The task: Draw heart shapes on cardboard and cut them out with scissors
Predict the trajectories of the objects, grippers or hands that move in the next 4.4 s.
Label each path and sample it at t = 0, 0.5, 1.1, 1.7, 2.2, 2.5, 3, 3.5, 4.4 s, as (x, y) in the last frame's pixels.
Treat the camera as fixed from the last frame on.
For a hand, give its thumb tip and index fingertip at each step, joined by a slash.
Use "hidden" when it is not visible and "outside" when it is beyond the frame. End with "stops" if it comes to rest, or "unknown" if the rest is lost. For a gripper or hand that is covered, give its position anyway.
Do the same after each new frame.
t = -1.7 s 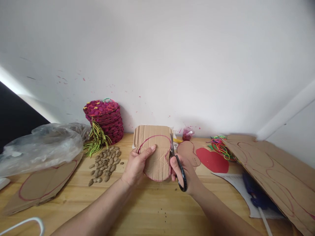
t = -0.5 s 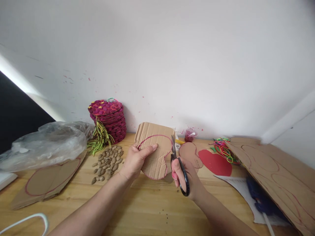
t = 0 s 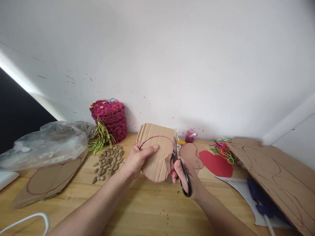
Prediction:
cardboard piece with red heart outline: (157, 152) (157, 152) (155, 151) (151, 150) stops
right hand: (174, 160)/(176, 173) (175, 159)/(178, 172) (173, 161)/(179, 172) (169, 163)/(176, 175) (170, 162)/(174, 174) (171, 162)/(173, 174) (170, 163)/(174, 176) (171, 162)/(174, 174) (169, 165)/(176, 176)

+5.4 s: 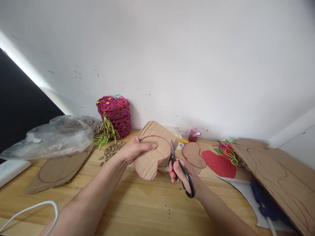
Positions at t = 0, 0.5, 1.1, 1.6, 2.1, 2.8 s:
cardboard piece with red heart outline: (154, 149) (154, 148) (153, 148) (153, 148) (152, 148) (168, 136)
black-handled scissors: (178, 166) (178, 165) (177, 165) (177, 165) (176, 165) (183, 157)
left hand: (158, 148)/(156, 142) (159, 147)/(156, 140) (158, 147)/(156, 140) (157, 147)/(156, 141) (156, 147)/(155, 141) (151, 132)/(161, 132)
right hand: (173, 161)/(173, 175) (174, 162)/(177, 173) (174, 162)/(179, 172) (172, 161)/(179, 173) (171, 161)/(180, 173) (180, 151)/(178, 164)

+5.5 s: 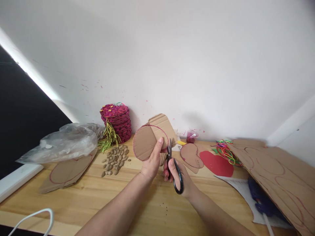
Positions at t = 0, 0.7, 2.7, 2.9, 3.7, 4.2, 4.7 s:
black-handled scissors: (172, 164) (190, 151) (175, 161) stops
left hand: (163, 138)/(166, 147) (169, 142)/(167, 145) (165, 142)/(172, 154) (166, 142)/(173, 156) (164, 143)/(165, 143) (166, 141)/(167, 149) (166, 141)/(166, 144)
right hand: (169, 158)/(167, 172) (176, 151)/(177, 149) (172, 154)/(169, 169) (174, 153)/(169, 168) (172, 156)/(173, 170) stops

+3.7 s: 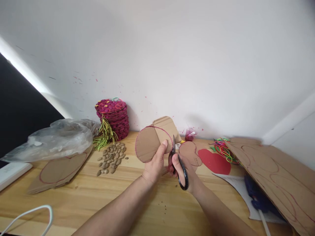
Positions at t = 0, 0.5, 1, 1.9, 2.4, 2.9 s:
left hand: (163, 141)/(164, 141) (166, 139)/(167, 147) (166, 139)/(166, 142) unknown

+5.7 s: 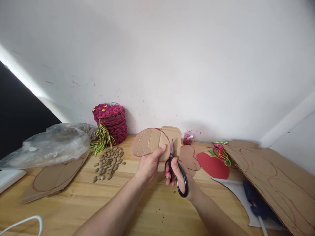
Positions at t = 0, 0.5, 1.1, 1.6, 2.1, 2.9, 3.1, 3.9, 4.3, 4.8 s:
black-handled scissors: (174, 165) (174, 166) (173, 166) (173, 166) (172, 164) (176, 162) stops
right hand: (172, 157)/(166, 172) (171, 158)/(167, 175) (171, 159)/(169, 177) (168, 161)/(169, 176) (167, 161)/(169, 174) (176, 159)/(170, 169) (176, 159)/(171, 167) (172, 155)/(170, 168) stops

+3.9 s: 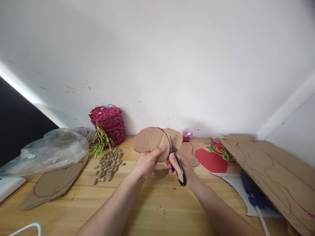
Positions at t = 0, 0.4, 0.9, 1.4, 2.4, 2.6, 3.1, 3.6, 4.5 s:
left hand: (166, 147)/(162, 146) (167, 147)/(165, 148) (167, 147)/(165, 148) (167, 147)/(166, 149) (164, 147)/(161, 139) (164, 147)/(161, 139) (164, 147)/(162, 139) (165, 146)/(161, 138) (157, 140)/(151, 135)
right hand: (170, 153)/(169, 166) (169, 155)/(169, 165) (171, 154)/(171, 167) (170, 155)/(174, 168) (168, 155)/(174, 167) (167, 156)/(174, 168) (170, 154)/(172, 168) (167, 155)/(173, 168) (162, 160)/(171, 169)

